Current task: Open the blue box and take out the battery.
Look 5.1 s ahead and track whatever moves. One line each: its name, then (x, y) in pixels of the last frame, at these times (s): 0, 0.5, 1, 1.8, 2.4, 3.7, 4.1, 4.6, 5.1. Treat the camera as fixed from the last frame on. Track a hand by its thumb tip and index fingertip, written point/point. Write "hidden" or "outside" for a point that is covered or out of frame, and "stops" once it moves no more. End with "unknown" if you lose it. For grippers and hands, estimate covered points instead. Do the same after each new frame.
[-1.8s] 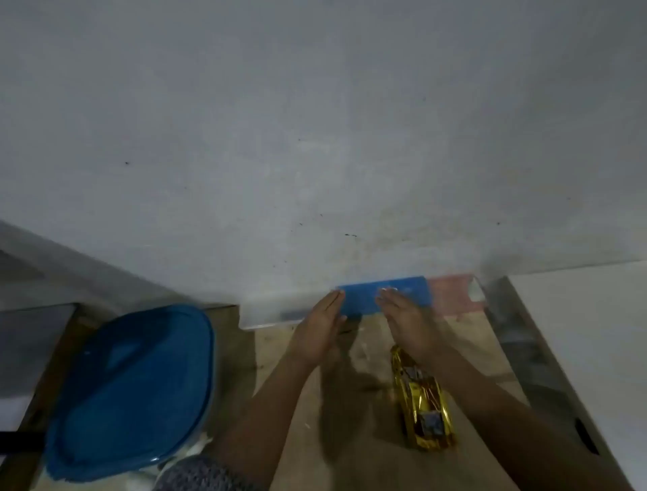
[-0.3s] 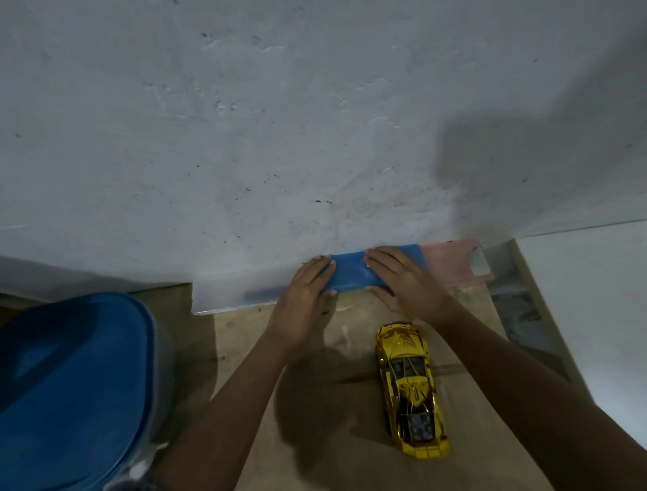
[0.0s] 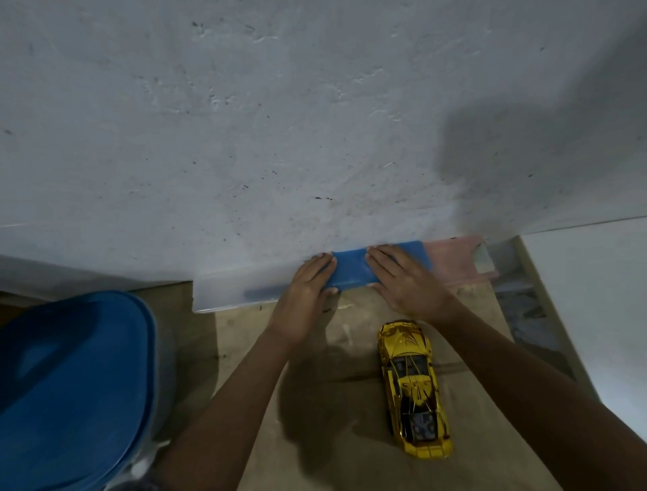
bunch of blue and white batteries: hidden hidden (376, 266) (340, 275) (334, 282) (325, 281) (331, 276) (345, 304) (353, 314)
left hand: (330, 291)/(330, 263) (334, 286)/(331, 251) (325, 259)/(331, 246) (328, 254)/(334, 243) (328, 257)/(333, 245) (325, 254)/(330, 241) (326, 253)/(333, 241) (327, 253)/(333, 242) (326, 263)/(330, 250)
right hand: (368, 277)/(373, 251) (367, 278)/(371, 256) (404, 268)/(402, 265) (338, 279)/(349, 261) (328, 289)/(331, 260) (323, 280)/(327, 276) (325, 273)/(332, 275) (345, 307)/(343, 298) (355, 318)/(341, 300)

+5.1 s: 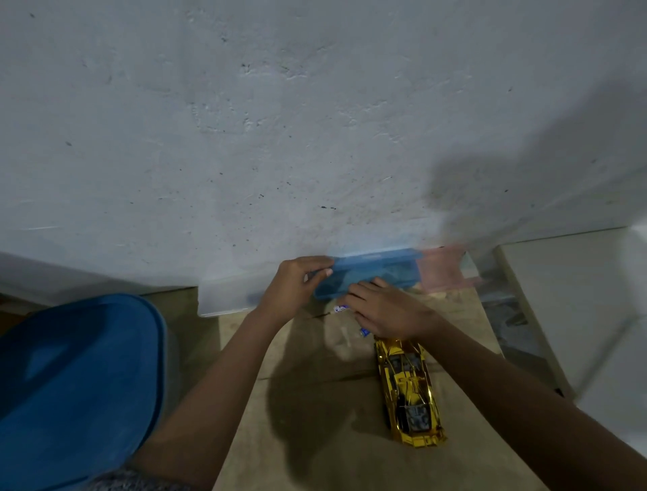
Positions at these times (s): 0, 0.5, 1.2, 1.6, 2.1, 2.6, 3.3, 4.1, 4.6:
black-handled screwdriver: hidden hidden hidden hidden hidden hidden (244, 294) (251, 307) (276, 294)
left hand: (328, 269)/(330, 257) (322, 310)/(329, 293) (281, 308)/(284, 279) (230, 327)/(187, 309) (219, 311)/(191, 296) (214, 306)/(198, 291) (215, 303)/(194, 291) (221, 324)/(193, 309) (220, 322)/(196, 302)
right hand: (353, 321)/(341, 304) (373, 285)/(366, 269) (349, 285)/(346, 276) (268, 314)/(254, 289) (261, 304)/(254, 284) (249, 297)/(255, 282) (246, 275)/(249, 270) (270, 302)/(260, 292) (293, 294)/(289, 286)

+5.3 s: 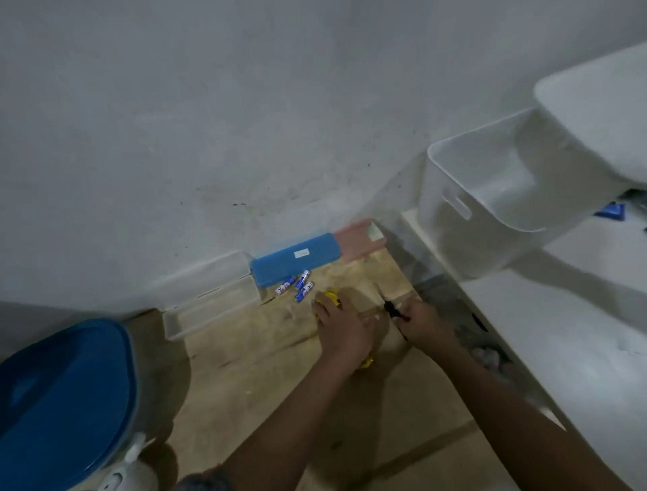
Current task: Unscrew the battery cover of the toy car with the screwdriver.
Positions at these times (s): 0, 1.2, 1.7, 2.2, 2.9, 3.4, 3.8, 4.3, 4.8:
black-handled screwdriver: (394, 312) hidden hidden (383, 357) (383, 357) (383, 357) (383, 357) (344, 284) (165, 274)
gold toy car: (343, 329) (265, 347) (261, 354) (263, 343) (277, 336) (269, 332) (254, 335) (223, 314) (187, 279)
black battery cover: hidden hidden (275, 345) (268, 336) (281, 329) (273, 327) (257, 331) (227, 311) (196, 277)
left hand: (374, 313)/(337, 287) (278, 352)/(259, 300) (287, 369)/(260, 297) (273, 352)/(233, 297) (285, 362)/(272, 312) (276, 362)/(261, 313) (267, 362)/(246, 313) (242, 339)/(215, 294) (216, 303)/(180, 257)
right hand: (395, 318)/(399, 322) (289, 308)/(288, 287) (262, 323)/(260, 288) (261, 300)/(264, 287) (273, 287)/(275, 276) (267, 282)/(271, 270) (360, 278)/(368, 283) (354, 272)/(354, 272) (225, 246)/(229, 238)

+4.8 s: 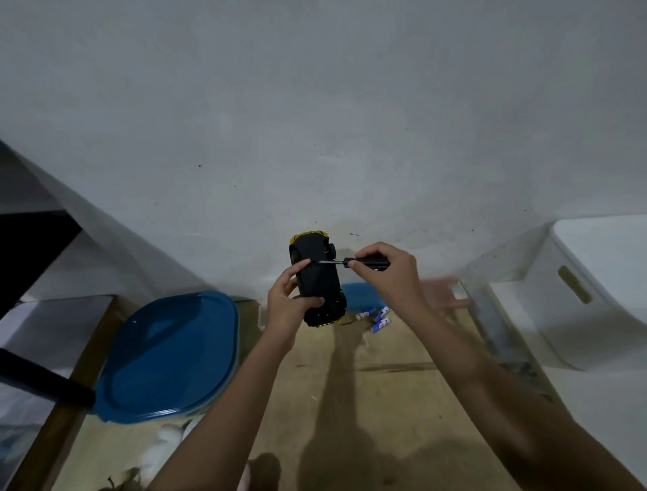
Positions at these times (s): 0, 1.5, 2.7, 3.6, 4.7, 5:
black-handled screwdriver: (358, 262) (353, 248) (327, 253) (317, 254) (438, 348) (454, 364)
gold toy car: (317, 278) (319, 275) (307, 273) (295, 276) (338, 310) (332, 310)
black battery cover: (317, 279) (318, 278) (305, 276) (293, 279) (340, 305) (334, 306)
left hand: (325, 306)/(312, 261) (322, 301)/(317, 255) (313, 301)/(301, 255) (303, 302)/(285, 258) (340, 335)/(333, 293) (333, 336)/(330, 297)
right hand: (351, 262)/(355, 257) (353, 244)/(347, 236) (322, 237)/(337, 238) (324, 238)/(330, 243) (432, 345)/(434, 339) (352, 301)/(349, 299)

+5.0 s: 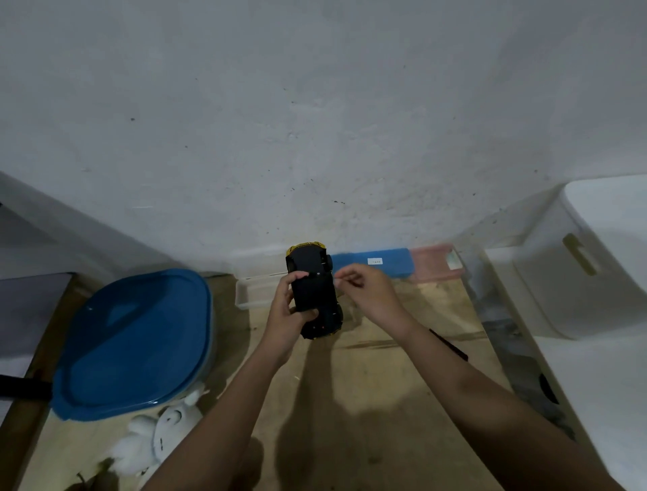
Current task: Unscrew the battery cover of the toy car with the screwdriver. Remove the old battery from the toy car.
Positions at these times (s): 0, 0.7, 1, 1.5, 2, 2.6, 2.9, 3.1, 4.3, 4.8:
gold toy car: (313, 291) (311, 290) (280, 279) (290, 278) (311, 275) (317, 275) (314, 273) (314, 270) (291, 262) (292, 264)
black battery cover: (313, 291) (329, 278) (375, 321) (373, 353) stops
single blue and white battery: hidden (303, 283) (278, 271) (286, 269) (309, 267) (318, 268) (315, 265) (317, 261) (367, 200) hidden
left hand: (315, 318)/(310, 277) (312, 314)/(302, 265) (289, 303)/(271, 256) (298, 300)/(277, 255) (319, 299)/(302, 251) (324, 300)/(309, 251) (323, 297)/(304, 248) (324, 296)/(304, 245) (309, 286)/(273, 235) (311, 290)/(275, 235)
right hand: (335, 280)/(332, 278) (345, 263)/(341, 267) (394, 313)/(385, 320) (385, 343)/(395, 344) (326, 259)/(323, 258) (339, 259)/(331, 261) (339, 259)/(329, 259) (338, 254)/(328, 255) (373, 205)/(369, 190) (339, 237)/(334, 240)

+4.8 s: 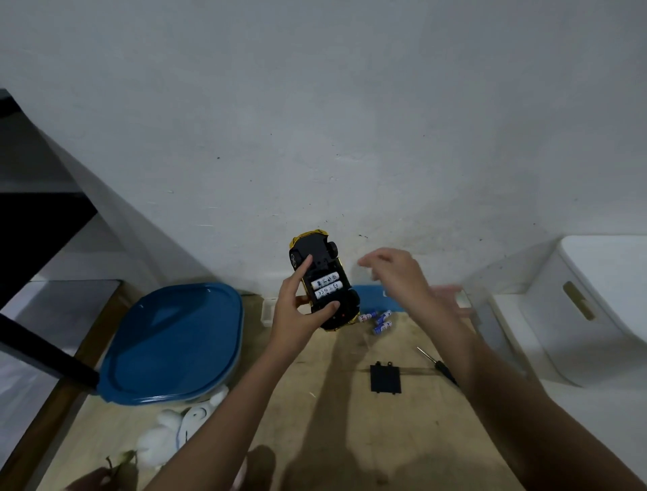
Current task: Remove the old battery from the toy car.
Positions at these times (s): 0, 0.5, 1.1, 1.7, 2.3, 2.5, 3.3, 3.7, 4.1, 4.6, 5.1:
left hand: (337, 303)/(312, 254) (341, 317)/(315, 256) (346, 320)/(324, 258) (345, 320)/(322, 258) (349, 318)/(327, 257) (349, 318)/(327, 256) (348, 318)/(325, 257) (345, 314)/(319, 252) (344, 314)/(318, 251) (349, 316)/(324, 254) (349, 318)/(324, 256)
right hand: (364, 260)/(359, 263) (321, 282)/(339, 271) (323, 286)/(344, 281) (332, 282)/(346, 281) (325, 283)/(345, 276) (331, 281)/(348, 277) (326, 282)/(345, 276) (326, 279)/(341, 272) (323, 281)/(343, 271) (328, 279)/(347, 274) (329, 281)/(343, 271)

